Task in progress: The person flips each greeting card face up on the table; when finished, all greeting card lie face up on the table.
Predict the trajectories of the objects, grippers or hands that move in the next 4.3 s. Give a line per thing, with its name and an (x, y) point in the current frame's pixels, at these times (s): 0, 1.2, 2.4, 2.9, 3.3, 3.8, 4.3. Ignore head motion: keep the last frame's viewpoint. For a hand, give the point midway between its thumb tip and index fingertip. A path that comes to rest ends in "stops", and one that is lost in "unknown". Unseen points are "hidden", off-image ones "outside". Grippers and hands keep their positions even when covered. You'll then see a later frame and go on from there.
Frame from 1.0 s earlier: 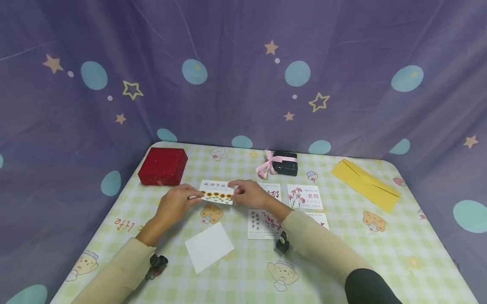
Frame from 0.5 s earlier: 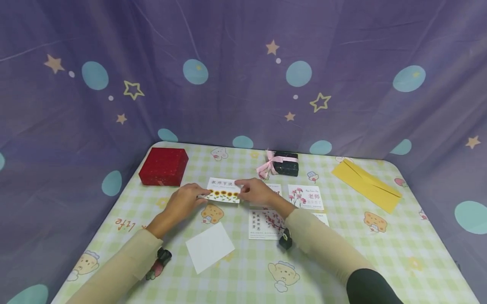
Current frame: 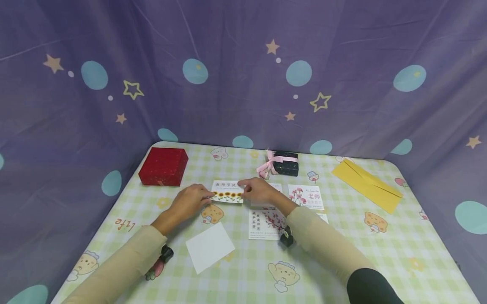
left hand: (207, 198) (207, 202) (192, 224) (193, 240) stops
right hand: (234, 190) (233, 193) (214, 219) (210, 231) stops

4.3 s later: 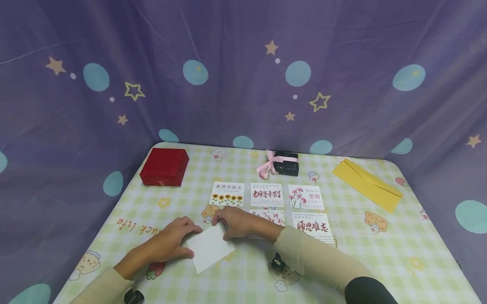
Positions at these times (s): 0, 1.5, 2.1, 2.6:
white greeting card with red calligraphy: (210, 247) (222, 217) (223, 215) (222, 221)
left hand: (193, 243) (199, 220) (200, 222) (200, 229)
right hand: (213, 233) (231, 212) (229, 210) (229, 216)

